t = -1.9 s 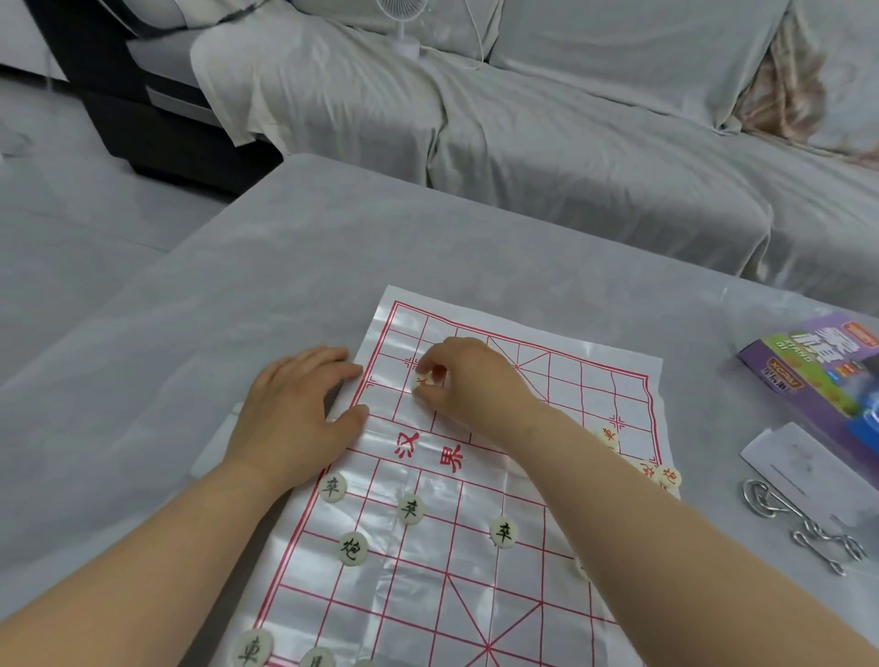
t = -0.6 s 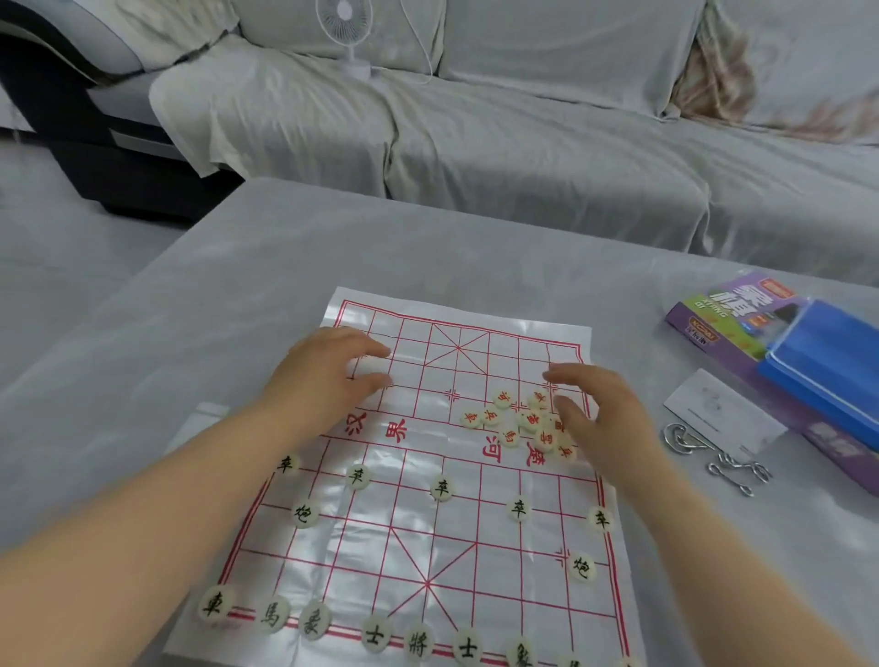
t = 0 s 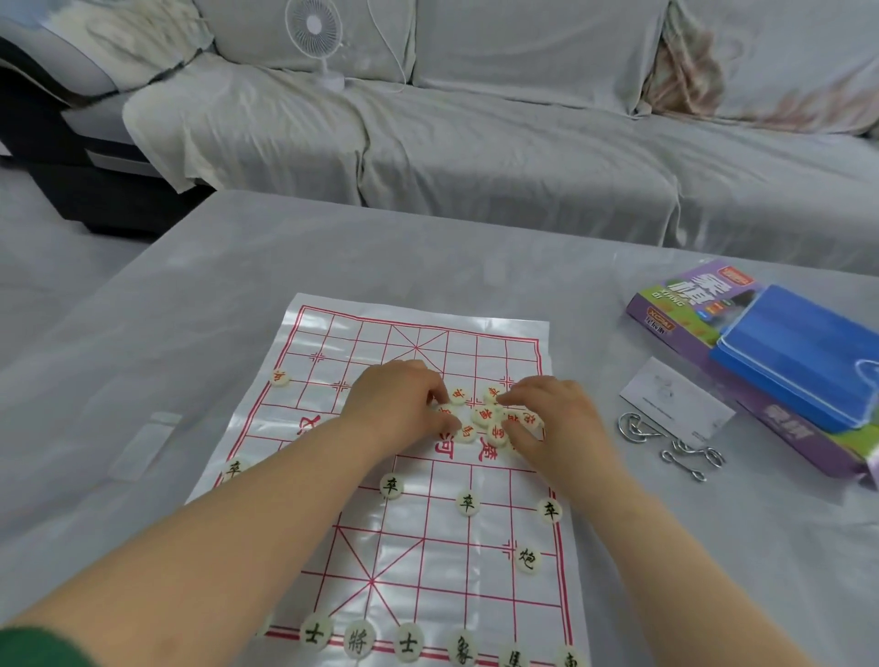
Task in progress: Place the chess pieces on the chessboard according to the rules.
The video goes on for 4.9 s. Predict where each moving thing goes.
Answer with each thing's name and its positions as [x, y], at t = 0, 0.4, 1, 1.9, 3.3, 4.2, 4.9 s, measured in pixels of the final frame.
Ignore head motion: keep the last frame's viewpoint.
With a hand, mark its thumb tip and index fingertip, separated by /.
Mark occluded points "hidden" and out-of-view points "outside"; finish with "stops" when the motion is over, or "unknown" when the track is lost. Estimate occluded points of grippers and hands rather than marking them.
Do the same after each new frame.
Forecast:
red soldier chess piece: [446, 411] [416, 406] [336, 395] [335, 385] hidden [340, 385] [340, 385]
red soldier chess piece: hidden hidden hidden hidden hidden [481, 410] [448, 409]
left hand: [467, 408]/[452, 382] [440, 396]/[436, 378] [338, 396]/[353, 363] [337, 385]/[357, 345] [412, 383]/[425, 371] [496, 414]/[505, 388] [459, 410]/[468, 376]
right hand: [497, 408]/[487, 383] [475, 421]/[466, 388] [518, 424]/[512, 385] [436, 386]/[454, 373] [522, 388]/[513, 370] [546, 419]/[537, 387] [542, 418]/[532, 388]

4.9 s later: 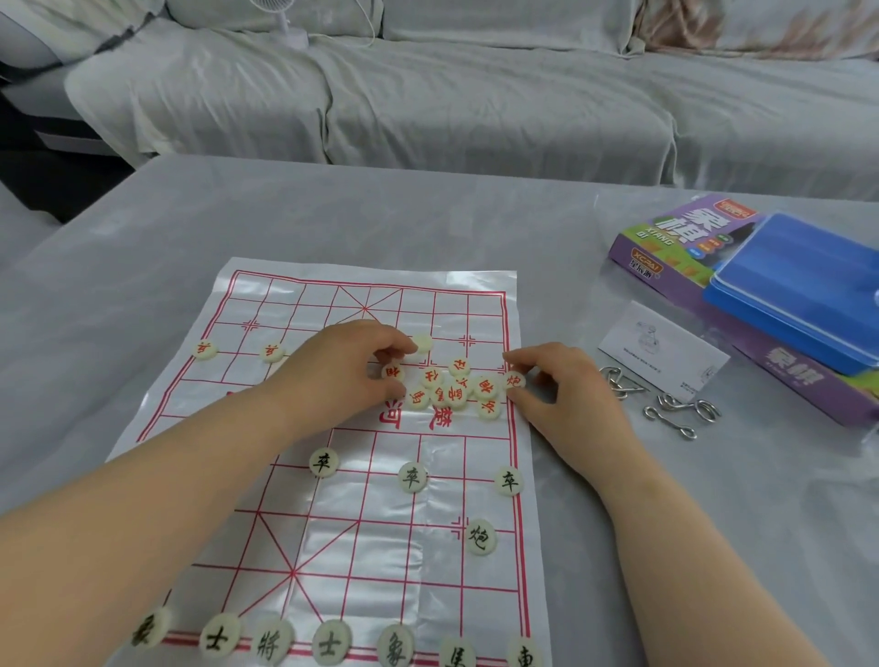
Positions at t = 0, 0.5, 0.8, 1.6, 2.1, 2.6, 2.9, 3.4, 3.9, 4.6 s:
red soldier chess piece: [393, 371] hidden hidden hidden hidden [348, 359] stops
red cannon chess piece: [514, 378] [473, 335] stops
red soldier chess piece: [489, 407] [489, 407] [489, 407] [489, 407] [489, 407] [493, 406] [493, 401] [495, 395] [496, 376] [502, 376]
red cannon chess piece: [485, 386] [485, 386] [485, 386] [485, 386] [485, 386] [482, 375] [483, 384] [502, 368] [500, 350] [500, 346]
left hand: [409, 373]/[421, 334] [372, 325]/[386, 313] [367, 320]/[383, 309] [365, 324]/[382, 310] [459, 367]/[469, 328] [491, 372]/[490, 351] [460, 375]/[458, 349] [446, 408]/[450, 376] [455, 405]/[455, 356] [443, 385]/[443, 347]
right hand: [505, 377]/[494, 344] [475, 326]/[455, 310] [461, 332]/[459, 299] [464, 333]/[450, 308] [522, 388]/[506, 368] [485, 419]/[493, 389] [487, 405]/[484, 379] [487, 395]/[487, 370] [486, 377]/[483, 340] [527, 349]/[517, 335]

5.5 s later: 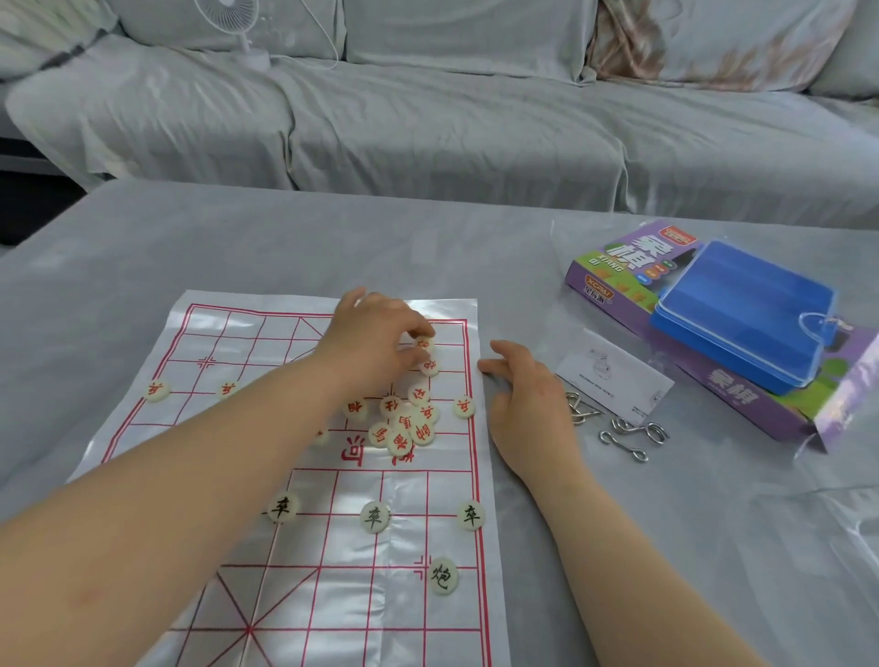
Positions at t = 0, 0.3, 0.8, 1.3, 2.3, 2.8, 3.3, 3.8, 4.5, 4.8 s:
red cannon chess piece: [424, 341] [415, 335] [239, 338] [237, 351] [190, 361] [196, 361] stops
left hand: [433, 338]/[437, 318] [418, 329]/[426, 307] [233, 333]/[259, 316] [191, 325]/[216, 314] [199, 356]/[200, 323] [210, 353]/[205, 315] [226, 350]/[242, 322] [213, 358]/[211, 335] [370, 389]/[382, 357] [390, 364]/[405, 351]
right hand: [502, 386]/[488, 338] [500, 381]/[486, 341] [482, 383]/[474, 346] [481, 380]/[472, 354] stops

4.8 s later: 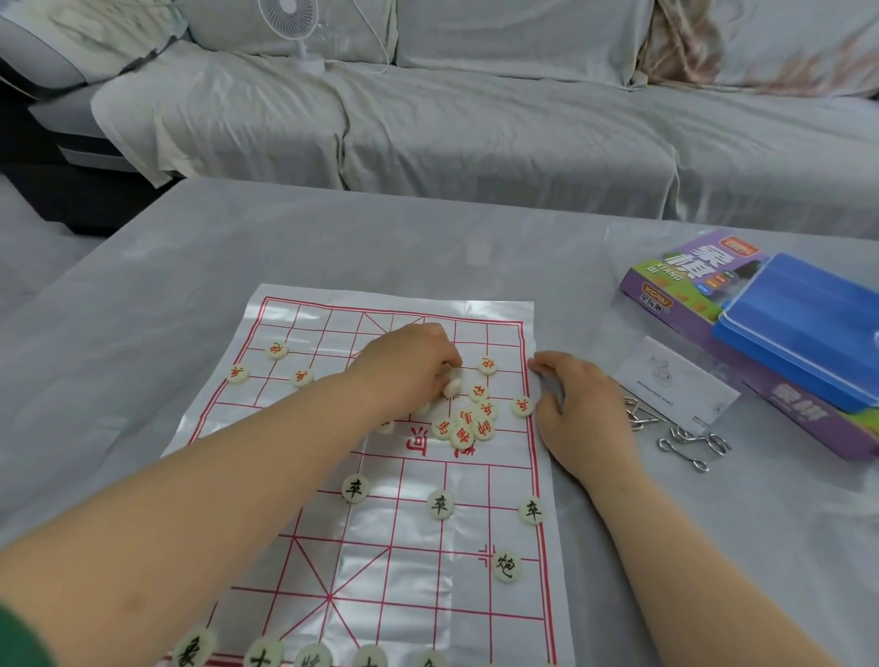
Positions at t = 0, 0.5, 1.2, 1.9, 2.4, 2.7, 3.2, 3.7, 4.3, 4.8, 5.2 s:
red chariot chess piece: [452, 388] [422, 350] [416, 348] [480, 322] [518, 324] stops
red general chess piece: [483, 429] [483, 429] [483, 429] [483, 429] [483, 429] [483, 429] [483, 429] [486, 425] [376, 335] [391, 315] [394, 319]
left hand: [452, 361]/[464, 349] [417, 334]/[427, 322] [423, 348]/[434, 333] [484, 318]/[484, 305] [527, 319]/[521, 301] [468, 354]/[477, 339] [487, 437]/[493, 398] [517, 425]/[512, 390] [377, 335]/[388, 312] [392, 312]/[398, 289] [400, 313]/[399, 287]
right hand: [543, 387]/[528, 354] [546, 388]/[529, 355] [543, 388]/[527, 354] [547, 389]/[538, 323] [551, 392]/[537, 329] [549, 386]/[536, 331] [548, 386]/[536, 336] [549, 388]/[535, 335] [544, 386]/[530, 340] [541, 387]/[526, 347] [545, 387]/[526, 348]

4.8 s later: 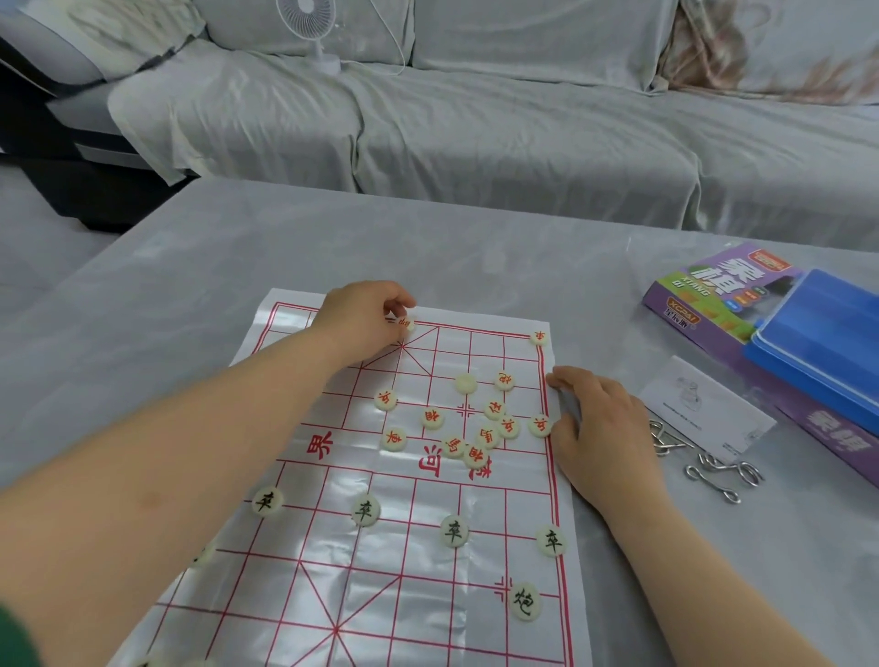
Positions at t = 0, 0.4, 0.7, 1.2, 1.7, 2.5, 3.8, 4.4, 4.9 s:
red elephant chess piece: [475, 455] [475, 455] [475, 455] [476, 448] [451, 374] [444, 329] [471, 336] stops
red horse chess piece: [489, 435] [489, 435] [489, 435] [489, 435] [489, 435] [489, 435] [491, 432] [505, 332] [507, 337]
left hand: [406, 322]/[412, 298] [414, 324]/[413, 296] [491, 444]/[495, 408] [503, 453]/[488, 417] [469, 380]/[457, 354] [455, 323]/[441, 307] [526, 446]/[487, 406] [517, 327]/[518, 310] [511, 333]/[520, 313]

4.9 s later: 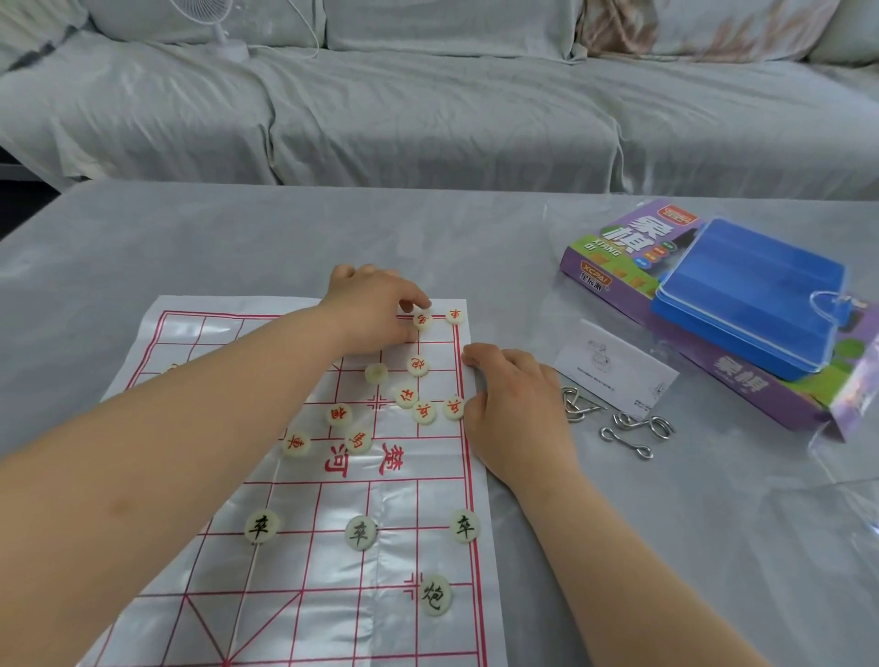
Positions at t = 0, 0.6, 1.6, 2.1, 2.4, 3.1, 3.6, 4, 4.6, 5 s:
red chariot chess piece: [297, 443] [297, 443] [297, 443] [297, 443] [297, 443] [297, 443] [297, 443] [297, 443] [298, 442] [185, 343]
red horse chess piece: [358, 440] [358, 440] [355, 415] [268, 317] [265, 324] [240, 320] [207, 318] [207, 318] [194, 319] [194, 319]
left hand: [424, 315]/[434, 293] [412, 312]/[417, 284] [374, 407]/[377, 376] [259, 305]/[285, 298] [268, 318]/[269, 295] [235, 306]/[250, 296] [201, 308]/[218, 297] [203, 311]/[215, 286] [327, 432]/[311, 397] [187, 342]/[201, 322]
right hand: [480, 377]/[459, 330] [484, 378]/[460, 334] [475, 379]/[457, 337] [469, 379]/[455, 340] [469, 379]/[455, 341] [468, 381]/[456, 343] stops

